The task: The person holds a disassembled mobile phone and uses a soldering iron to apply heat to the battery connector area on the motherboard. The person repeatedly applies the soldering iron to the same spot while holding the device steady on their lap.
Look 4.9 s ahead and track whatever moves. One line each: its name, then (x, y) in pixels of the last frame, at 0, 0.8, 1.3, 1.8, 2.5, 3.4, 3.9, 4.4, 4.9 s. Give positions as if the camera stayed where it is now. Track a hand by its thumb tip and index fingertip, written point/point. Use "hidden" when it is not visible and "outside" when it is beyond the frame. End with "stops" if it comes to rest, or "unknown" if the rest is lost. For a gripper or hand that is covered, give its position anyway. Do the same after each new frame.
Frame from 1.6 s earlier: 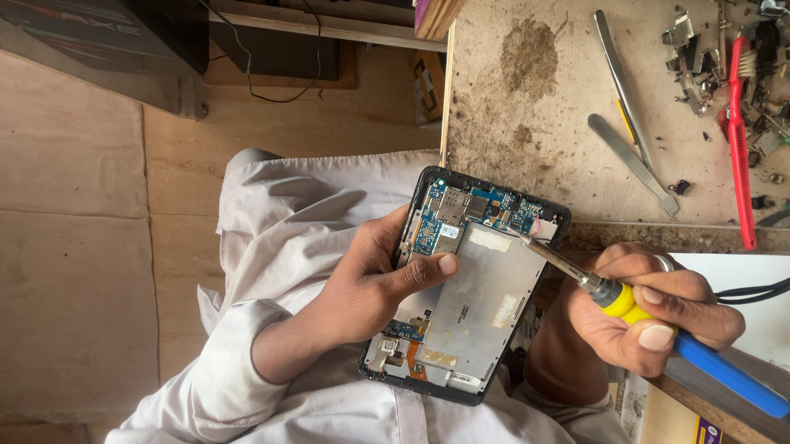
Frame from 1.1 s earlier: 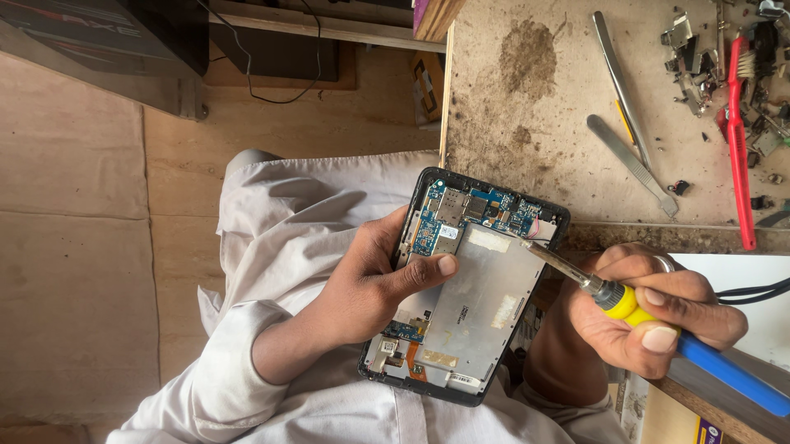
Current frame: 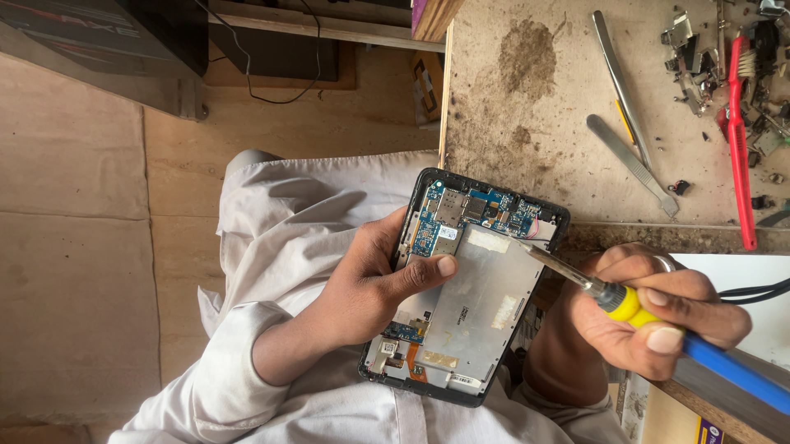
left hand: (454, 266)/(457, 240) (463, 254)/(466, 231) (464, 251)/(466, 229) (468, 249)/(469, 225) (465, 254)/(464, 234) (462, 262)/(465, 236) (458, 265)/(462, 240) stops
right hand: (673, 338)/(680, 301) (651, 333)/(670, 309) (664, 334)/(677, 306) (688, 336)/(687, 313) (724, 346)/(714, 325) (695, 364)/(698, 339) (701, 376)/(699, 341) (752, 329)/(698, 308) (735, 328)/(692, 325)

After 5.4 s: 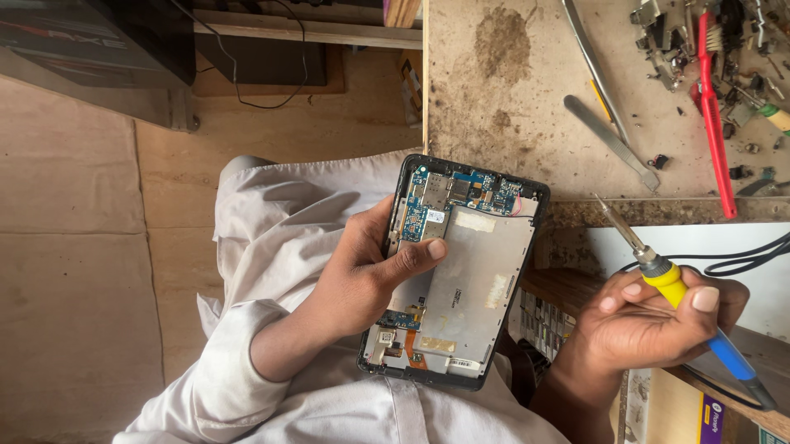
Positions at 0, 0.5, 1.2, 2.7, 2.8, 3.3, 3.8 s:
right hand: (721, 290)/(680, 288) (705, 285)/(673, 282) (712, 321)/(737, 287) (654, 306)/(669, 278) stops

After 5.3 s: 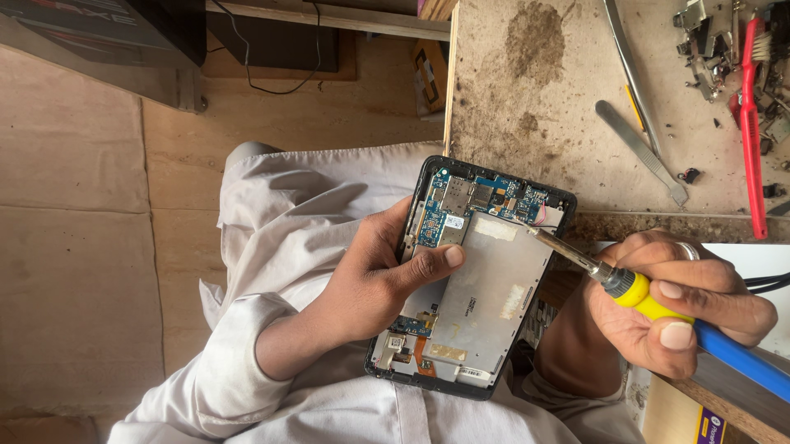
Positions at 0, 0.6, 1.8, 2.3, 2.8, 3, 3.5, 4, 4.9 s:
right hand: (677, 325)/(692, 297) (677, 320)/(694, 295) (720, 326)/(707, 287) (705, 321)/(704, 284) (699, 323)/(701, 284) (696, 324)/(703, 286) (699, 323)/(706, 283) (692, 318)/(702, 280) (687, 316)/(699, 278)

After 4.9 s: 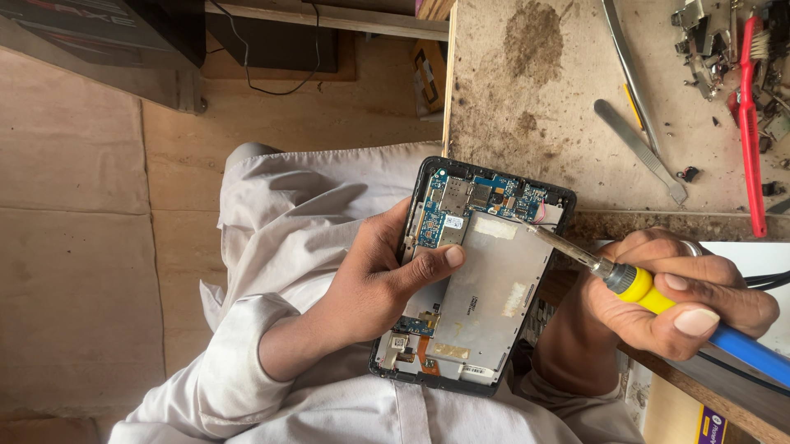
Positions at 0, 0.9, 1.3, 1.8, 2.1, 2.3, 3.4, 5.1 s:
left hand: (460, 252)/(462, 230) (458, 252)/(461, 230) (460, 249)/(463, 229) (457, 247)/(461, 226) (445, 247)/(446, 213) (421, 248)/(424, 206) (272, 259)/(285, 243) (296, 324)/(311, 294)
right hand: (691, 321)/(703, 283) (689, 321)/(707, 282) (688, 319)/(705, 282) (730, 308)/(718, 276) (742, 319)/(728, 263) (682, 307)/(728, 284) (538, 335)/(582, 322) unknown

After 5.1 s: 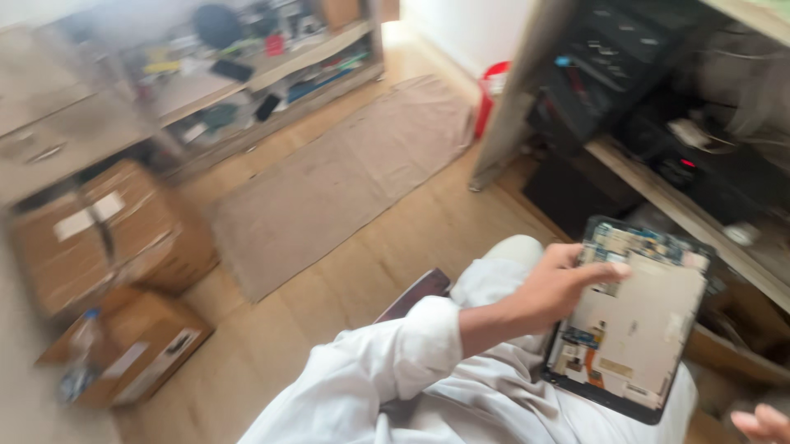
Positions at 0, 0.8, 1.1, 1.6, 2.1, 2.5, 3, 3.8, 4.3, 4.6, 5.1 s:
left hand: (622, 272)/(629, 273) (604, 357)/(617, 358) (619, 391)/(628, 397) outside outside outside outside outside outside outside outside

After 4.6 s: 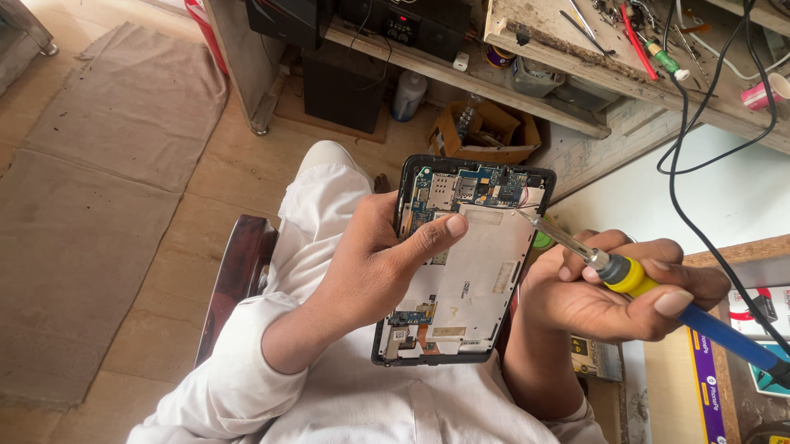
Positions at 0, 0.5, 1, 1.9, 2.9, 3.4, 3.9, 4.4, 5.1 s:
right hand: (691, 287)/(662, 275) (709, 265)/(665, 251) (711, 261)/(667, 261) (685, 251)/(657, 259) (683, 253)/(665, 256) (686, 254)/(675, 254) (695, 256)/(672, 253) (695, 261)/(676, 250) (693, 260)/(665, 251)

